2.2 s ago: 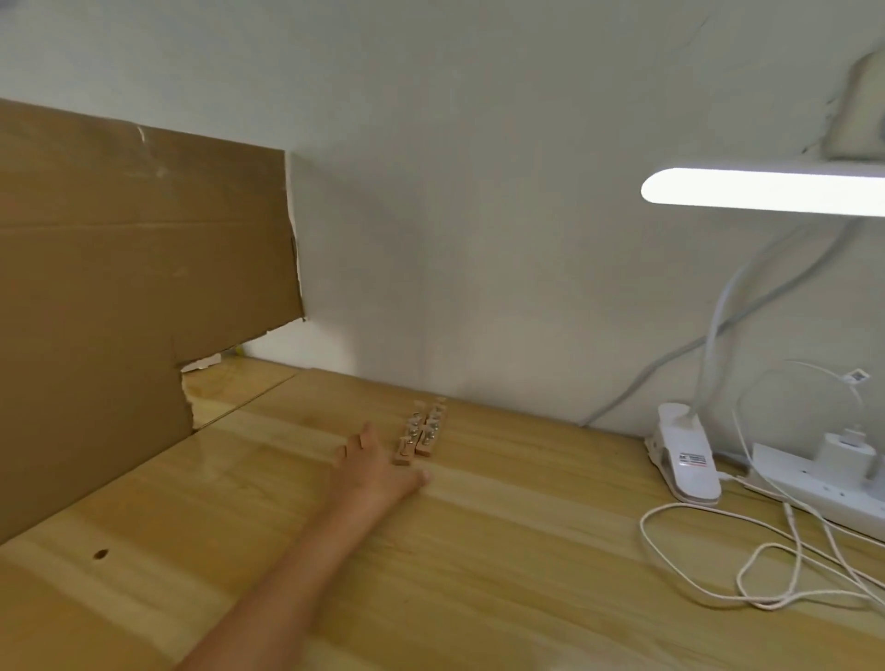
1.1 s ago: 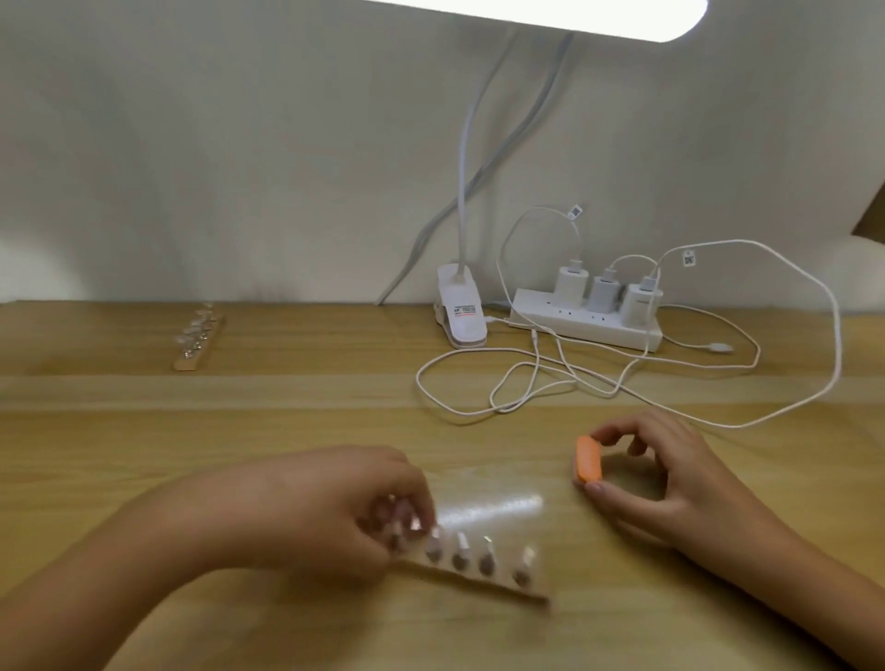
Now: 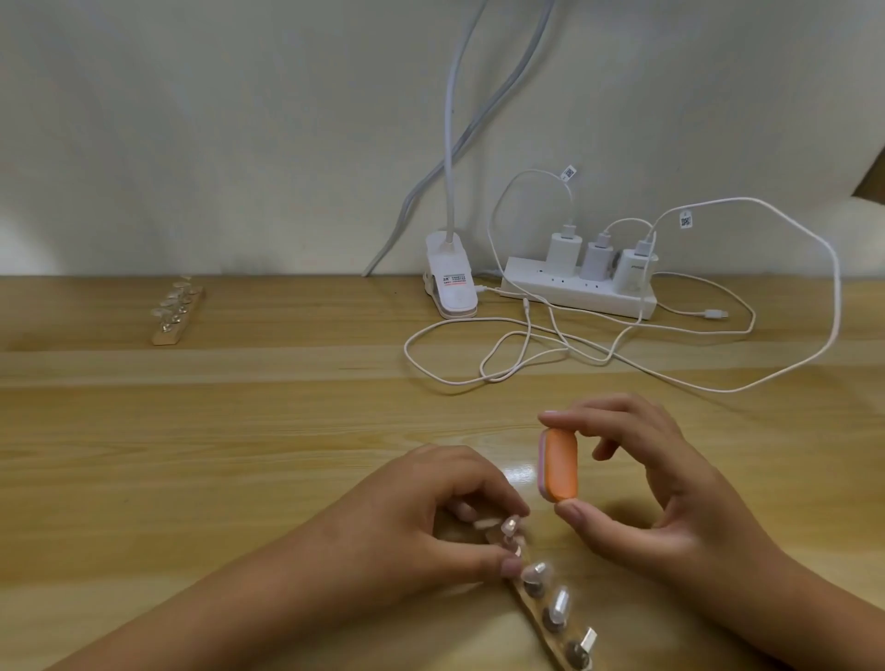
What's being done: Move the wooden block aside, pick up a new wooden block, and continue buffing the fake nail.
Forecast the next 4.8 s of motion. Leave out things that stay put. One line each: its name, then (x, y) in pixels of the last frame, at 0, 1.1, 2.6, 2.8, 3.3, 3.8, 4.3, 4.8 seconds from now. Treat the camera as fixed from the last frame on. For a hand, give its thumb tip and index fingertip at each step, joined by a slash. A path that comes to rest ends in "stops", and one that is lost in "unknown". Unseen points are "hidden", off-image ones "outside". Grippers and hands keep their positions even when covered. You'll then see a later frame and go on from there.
wooden nail holder block: (548, 609) (567, 617) stops
orange and pink nail buffer: (557, 463) (595, 425) (557, 441) (543, 458) (541, 455) (551, 459) (552, 448) (545, 458)
fake nail on metal stand: (510, 534) (518, 463) (534, 488) stops
fake nail on metal stand: (535, 578) (550, 566) stops
left hand: (529, 561)/(532, 520) (526, 484)/(547, 471) (531, 500)/(539, 500) (535, 502)/(537, 508) (538, 504)/(533, 509) (548, 514)/(539, 514) (535, 515)/(528, 511) (534, 513)/(524, 500)
right hand: (559, 507)/(541, 418) (616, 451)/(560, 386) (564, 490)/(552, 425) (553, 499)/(540, 432) (552, 505)/(536, 425) (562, 504)/(538, 428) (563, 498)/(558, 443) (560, 488)/(552, 448)

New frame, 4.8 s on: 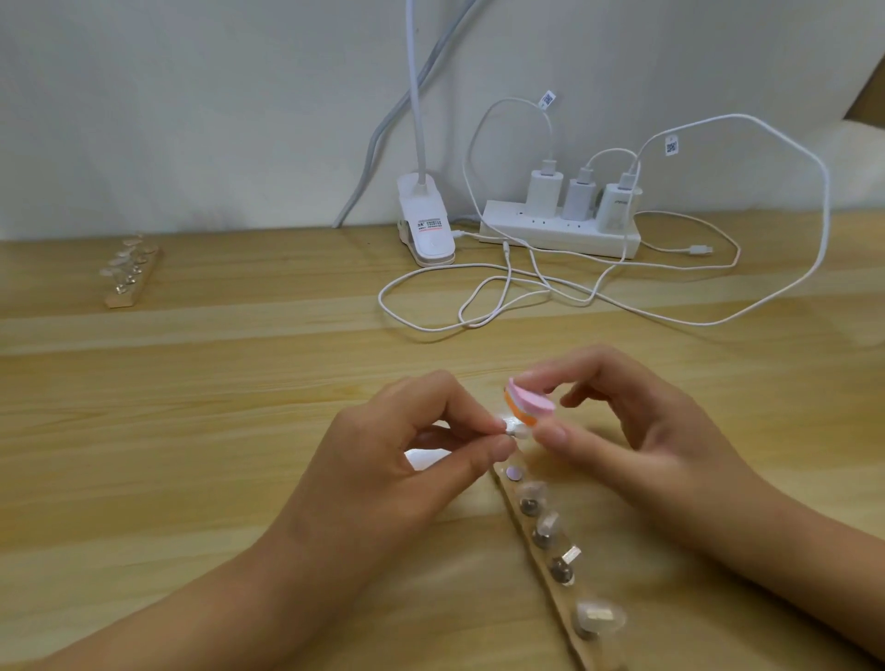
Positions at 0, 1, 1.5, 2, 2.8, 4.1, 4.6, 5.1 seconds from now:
orange and pink nail buffer: (528, 403) (535, 394) (540, 387) (529, 418) (555, 376) (514, 413) (513, 398) (512, 397)
fake nail on metal stand: (512, 426) (509, 431) (506, 420) (502, 423) (502, 412) (492, 435) (492, 425) (495, 427)
left hand: (510, 447)/(499, 434) (502, 442)/(500, 432) (499, 433)/(494, 424) (500, 439)/(486, 444) (495, 424)/(510, 414) (493, 435)/(497, 448) (498, 429)/(501, 436) (501, 436)/(490, 444)
right hand: (536, 420)/(527, 380) (558, 421)/(536, 368) (530, 437)/(515, 341) (534, 444)/(521, 391) (552, 417)/(554, 320) (525, 457)/(503, 376) (521, 441)/(496, 362) (506, 444)/(493, 360)

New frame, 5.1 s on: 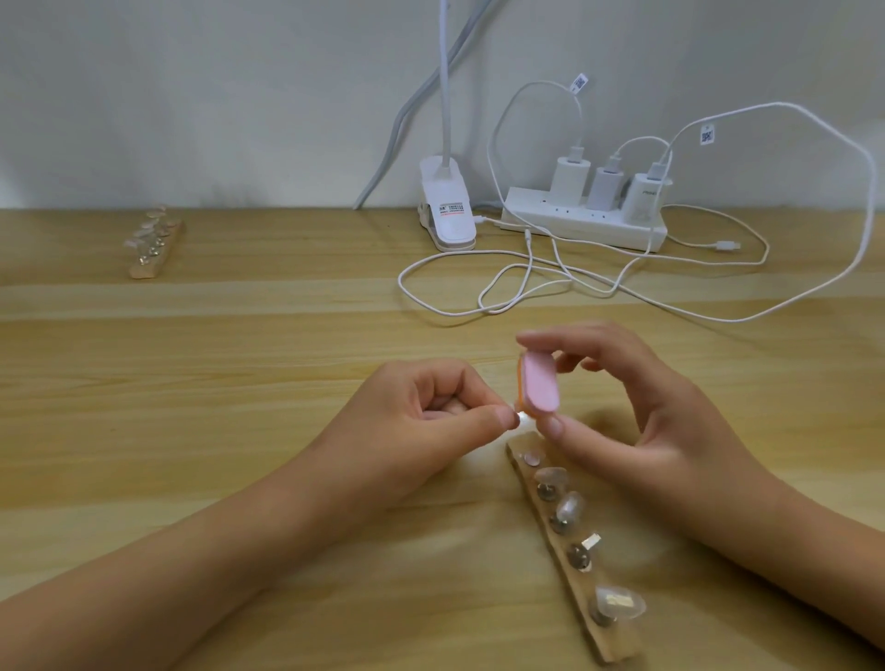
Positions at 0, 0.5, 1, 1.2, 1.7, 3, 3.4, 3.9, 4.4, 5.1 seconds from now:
orange and pink nail buffer: (536, 382) (541, 387) (544, 394) (545, 384) (548, 391) (573, 434) (568, 392) (574, 382) (554, 404) (574, 356)
fake nail on metal stand: (517, 411) (519, 409) (521, 405) (519, 403) (519, 398) (542, 441) (543, 444) (546, 450) (545, 445) (559, 454)
left hand: (523, 420)/(512, 427) (517, 420)/(511, 420) (512, 415)/(514, 419) (518, 411)/(510, 418) (513, 408)/(511, 415) (519, 418)/(505, 422) (519, 415)/(499, 420) (525, 419)/(515, 420) (523, 421)/(520, 419) (560, 467)/(567, 457)
right hand: (528, 428)/(518, 344) (530, 431)/(519, 357) (549, 427)/(522, 356) (538, 424)/(526, 353) (554, 425)/(529, 351) (573, 449)/(536, 381) (578, 428)/(541, 365) (584, 420)/(553, 349) (561, 436)/(531, 363) (567, 392)/(565, 327)

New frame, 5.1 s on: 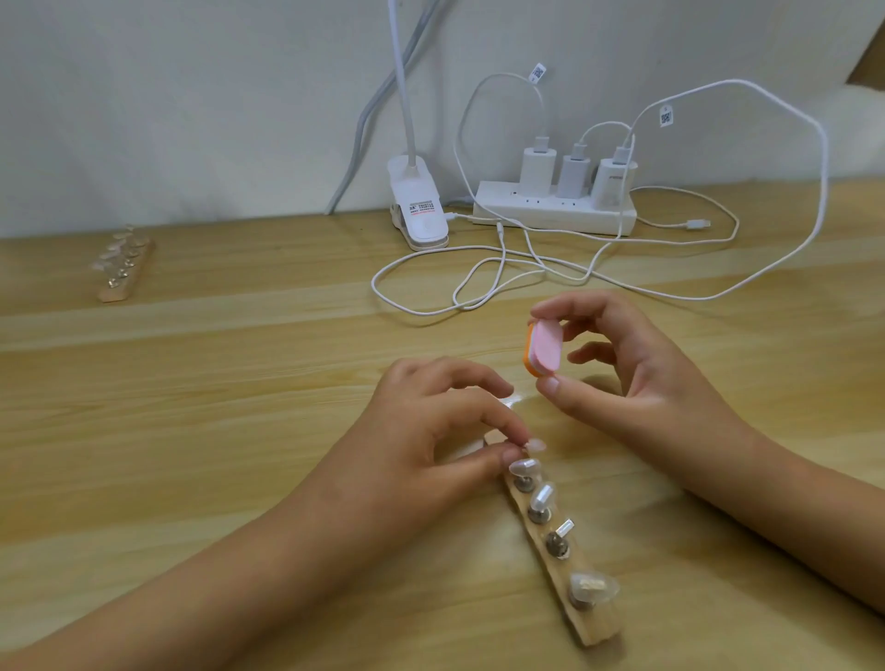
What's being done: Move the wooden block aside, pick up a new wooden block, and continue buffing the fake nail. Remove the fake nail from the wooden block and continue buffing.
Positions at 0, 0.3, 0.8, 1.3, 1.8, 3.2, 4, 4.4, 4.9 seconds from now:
orange and pink nail buffer: (542, 347) (548, 340) (559, 329) (562, 308) (519, 369) (502, 429) (514, 427) (516, 383) (521, 378)
fake nail on metal stand: (530, 445) (510, 440) stops
fake nail on metal stand: (524, 475) (524, 475) (529, 472) (474, 385) (493, 385) hidden (484, 421) (495, 405) (496, 402)
left hand: (532, 458)/(541, 447) (524, 449)/(508, 436) (543, 490)/(521, 463) (489, 404)/(491, 395) (511, 403)/(503, 390) (506, 421)/(501, 427) (504, 428)/(506, 433) (512, 428)/(505, 426) (501, 422)/(501, 420)
right hand: (538, 383)/(532, 318) (545, 378)/(537, 311) (606, 330)/(503, 318) (591, 310)/(544, 277) (522, 389)/(489, 327) (509, 441)/(492, 375) (517, 437)/(493, 379) (526, 408)/(499, 357) (528, 402)/(504, 354)

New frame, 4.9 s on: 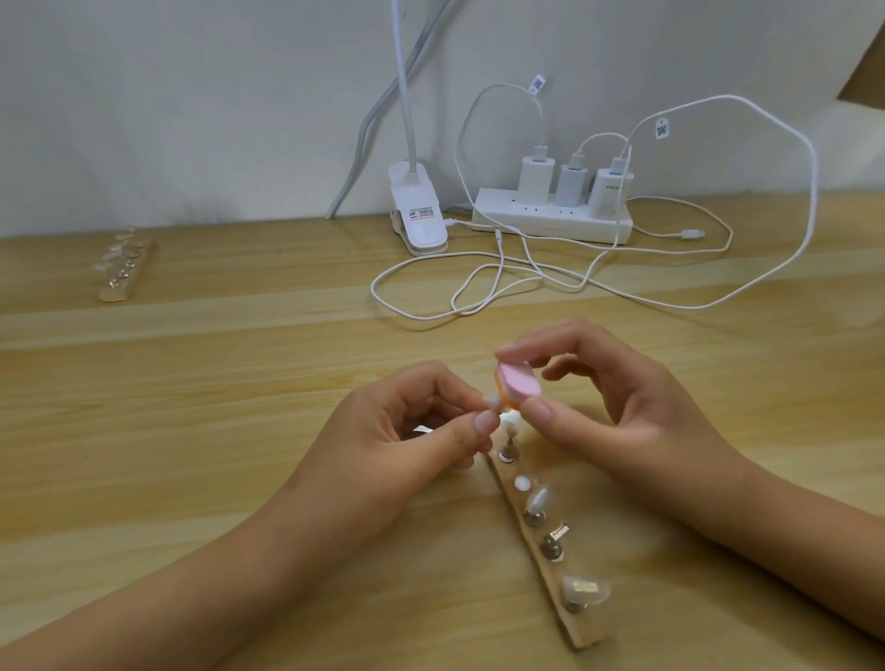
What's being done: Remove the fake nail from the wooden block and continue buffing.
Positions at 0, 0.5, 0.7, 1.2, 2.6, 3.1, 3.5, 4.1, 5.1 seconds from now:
orange and pink nail buffer: (517, 383) (519, 385) (524, 365) (504, 398) (526, 379) (516, 388) (539, 406) (522, 407) (515, 398)
fake nail on metal stand: (492, 407) (487, 398) (480, 391) (485, 409) (495, 401) (491, 395) (506, 417) stops
left hand: (497, 427)/(498, 424) (488, 418)/(491, 424) (492, 412)/(486, 421) (505, 418)/(491, 421) (498, 423)/(495, 412) (492, 418)/(488, 402) (509, 437)/(499, 421) (506, 435)/(500, 426) (505, 429)/(488, 418)
right hand: (524, 407)/(501, 359) (525, 410)/(503, 362) (524, 394)/(512, 344) (518, 423)/(492, 355) (544, 399)/(504, 340) (539, 406)/(515, 375) (552, 409)/(527, 388) (541, 412)/(520, 390) (548, 407)/(522, 396)

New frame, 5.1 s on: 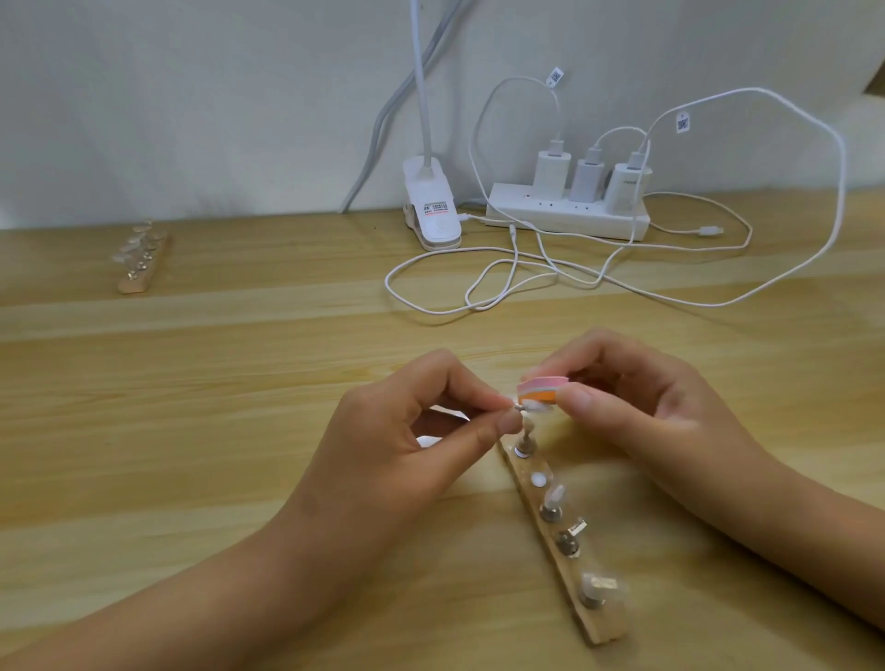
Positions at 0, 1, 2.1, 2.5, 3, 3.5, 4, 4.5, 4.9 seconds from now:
orange and pink nail buffer: (542, 390) (574, 350) (562, 348) stops
fake nail on metal stand: (526, 407) (373, 287) (429, 320) (451, 333) (442, 325) (422, 315) (444, 327) (449, 337) (448, 336)
left hand: (524, 424)/(507, 412) (380, 308)/(393, 297) (542, 521)/(569, 533) (454, 363)/(463, 351) (443, 347)/(451, 342) (440, 326)/(435, 326) (442, 344)/(444, 330) (454, 345)/(449, 326) (448, 348)/(453, 331)
right hand: (569, 401)/(541, 391) (567, 368)/(555, 312) (522, 293)/(537, 289) (530, 292)/(528, 290) (511, 323)/(518, 324) (491, 342)/(483, 323) (487, 332)/(481, 313) (495, 328)/(500, 318) (495, 329)/(492, 314)

